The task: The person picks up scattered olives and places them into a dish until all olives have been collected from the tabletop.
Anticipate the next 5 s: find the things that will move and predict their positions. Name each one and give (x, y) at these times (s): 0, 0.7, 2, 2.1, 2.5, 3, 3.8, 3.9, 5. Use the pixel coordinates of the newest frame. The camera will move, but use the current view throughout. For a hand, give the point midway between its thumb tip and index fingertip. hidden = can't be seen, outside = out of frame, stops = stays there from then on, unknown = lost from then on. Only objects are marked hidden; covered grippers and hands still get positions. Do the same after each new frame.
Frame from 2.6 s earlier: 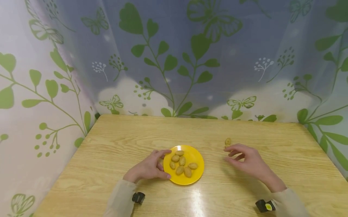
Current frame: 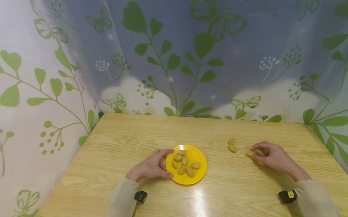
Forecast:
yellow-green olive: (251, 154) (252, 154) (238, 161) (237, 161) (231, 161) (222, 161) (210, 158) (208, 158) (193, 158)
right hand: (247, 152) (247, 153) (234, 159) (233, 159) (227, 161) (220, 160) (208, 157) (206, 157) (192, 157)

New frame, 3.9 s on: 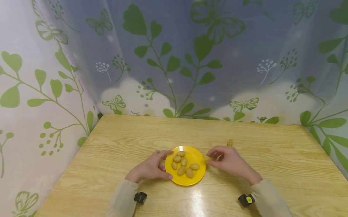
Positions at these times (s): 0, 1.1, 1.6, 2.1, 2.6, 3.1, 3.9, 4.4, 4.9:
yellow-green olive: (207, 159) (192, 159) (190, 160) stops
right hand: (205, 158) (191, 158) (190, 159) (189, 159) (190, 158) (194, 157) (208, 152) (217, 150) (223, 150)

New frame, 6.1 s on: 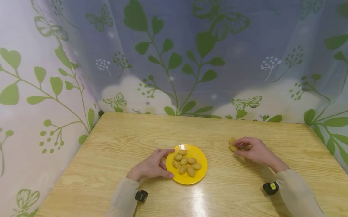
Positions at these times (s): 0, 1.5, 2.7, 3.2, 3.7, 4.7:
yellow-green olive: (233, 148) (234, 150) (229, 152) (223, 153) (218, 153) (204, 152)
right hand: (230, 147) (231, 149) (226, 151) (221, 152) (216, 152) (204, 151)

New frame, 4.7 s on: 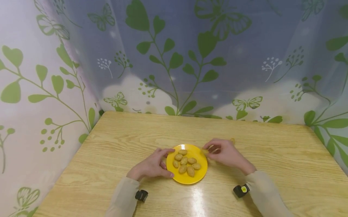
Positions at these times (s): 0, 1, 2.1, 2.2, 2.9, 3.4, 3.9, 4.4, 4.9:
yellow-green olive: (204, 152) (192, 153) (187, 156) stops
right hand: (204, 151) (191, 151) (187, 153) (188, 153) (195, 150) (204, 148) (213, 149) (222, 148) (227, 144)

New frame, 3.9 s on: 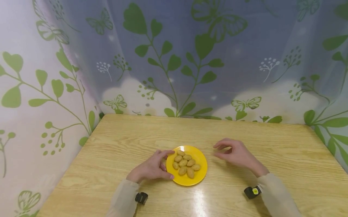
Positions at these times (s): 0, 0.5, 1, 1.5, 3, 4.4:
yellow-green olive: (232, 142) (232, 142) (232, 142) (231, 143) (231, 147) (227, 151)
right hand: (212, 150) (221, 148) (227, 145) (229, 142) (228, 145) (224, 150)

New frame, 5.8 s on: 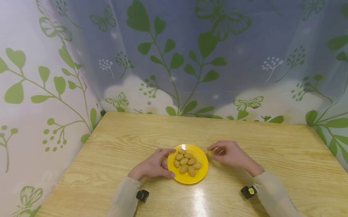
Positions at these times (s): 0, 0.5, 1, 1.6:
yellow-green olive: (210, 153) (204, 155) (199, 157) (198, 158)
right hand: (208, 152) (203, 154) (198, 155) (196, 156)

